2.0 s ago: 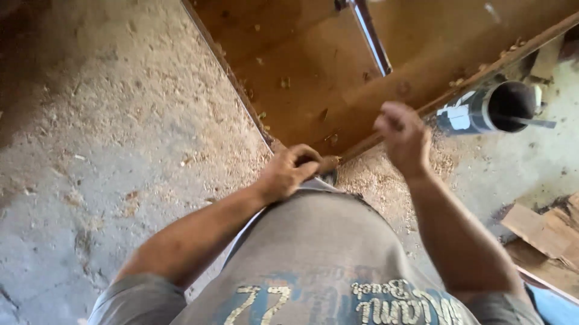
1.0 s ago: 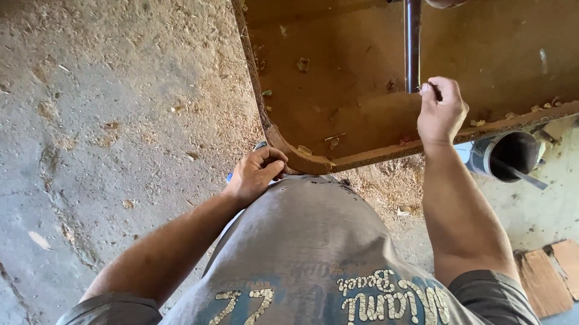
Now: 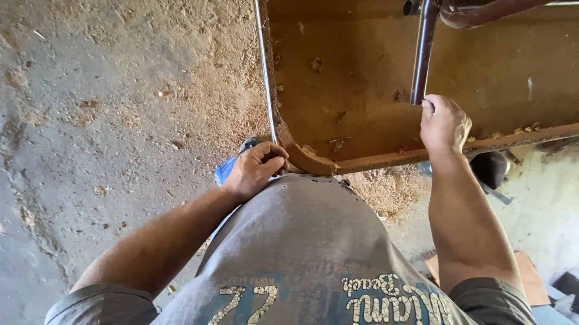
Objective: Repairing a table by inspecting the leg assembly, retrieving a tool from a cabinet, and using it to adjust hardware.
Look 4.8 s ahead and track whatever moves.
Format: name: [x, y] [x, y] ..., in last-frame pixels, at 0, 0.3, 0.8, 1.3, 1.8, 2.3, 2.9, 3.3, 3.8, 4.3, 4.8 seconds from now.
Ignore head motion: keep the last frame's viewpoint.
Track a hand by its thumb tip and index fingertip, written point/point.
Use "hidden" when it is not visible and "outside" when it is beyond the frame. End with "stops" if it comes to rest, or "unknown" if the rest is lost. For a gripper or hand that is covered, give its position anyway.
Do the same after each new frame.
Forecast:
small metal screw: [423, 100] [425, 101] [423, 101] [424, 102] hidden hidden [444, 96] [424, 102] stops

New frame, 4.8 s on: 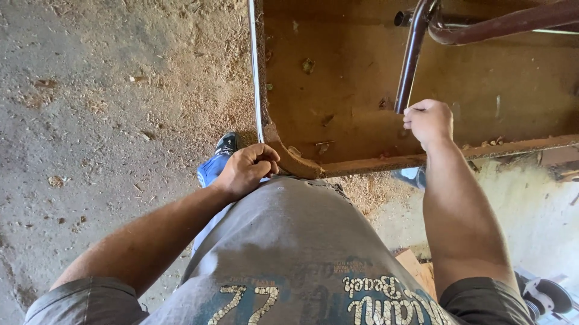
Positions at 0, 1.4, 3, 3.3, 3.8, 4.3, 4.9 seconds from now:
left hand: [263, 166]/[278, 161] [236, 175]/[248, 175] outside outside outside outside outside
right hand: [409, 114]/[409, 112] [400, 117]/[410, 119] outside outside outside outside outside

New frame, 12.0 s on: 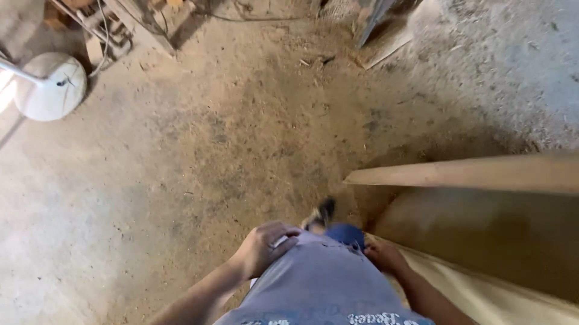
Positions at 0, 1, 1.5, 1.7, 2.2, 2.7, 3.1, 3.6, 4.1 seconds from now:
left hand: [296, 238]/[300, 234] outside outside outside outside outside outside outside outside
right hand: [366, 251]/[366, 248] [410, 106]/[414, 102] unknown

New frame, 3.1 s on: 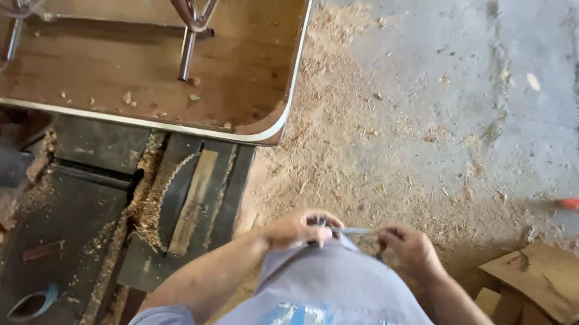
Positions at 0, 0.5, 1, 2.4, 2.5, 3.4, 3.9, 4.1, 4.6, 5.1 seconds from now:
dark-handled screwdriver: [337, 229] [378, 26] outside outside outside outside outside outside outside outside
left hand: [327, 238]/[340, 232] [353, 44]/[366, 57] outside outside outside outside outside outside outside outside
right hand: [380, 237]/[374, 239] [396, 96]/[394, 105] outside outside outside outside outside outside [11, 54]/[12, 56] [28, 66]/[26, 63]

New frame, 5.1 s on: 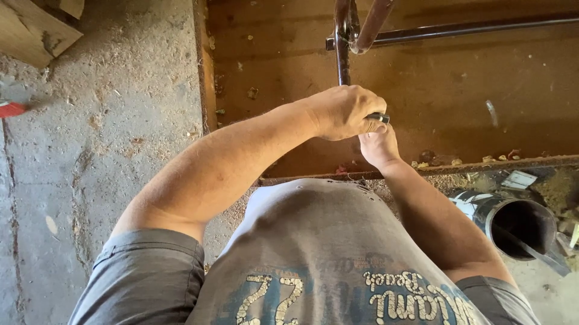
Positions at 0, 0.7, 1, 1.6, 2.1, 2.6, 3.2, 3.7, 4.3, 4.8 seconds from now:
dark-handled screwdriver: [377, 117] [375, 122] [374, 125] [372, 106] hidden hidden hidden [366, 103] [356, 126] [348, 124]
left hand: [381, 126]/[369, 124] [382, 133]/[369, 129] [364, 133]/[362, 130] [370, 120]/[387, 121] [378, 126]/[377, 124] [377, 125]/[374, 118] [367, 118]/[400, 100] [365, 128]/[364, 121] [352, 129]/[350, 134] [348, 134]/[347, 132]
right hand: [363, 133]/[365, 135] [361, 128]/[366, 131] [365, 124]/[367, 127] [362, 98]/[357, 73] [363, 87]/[366, 69] [358, 86]/[370, 65] [354, 81]/[377, 51] [356, 87]/[347, 81] [317, 122]/[330, 103] [321, 120]/[329, 100]

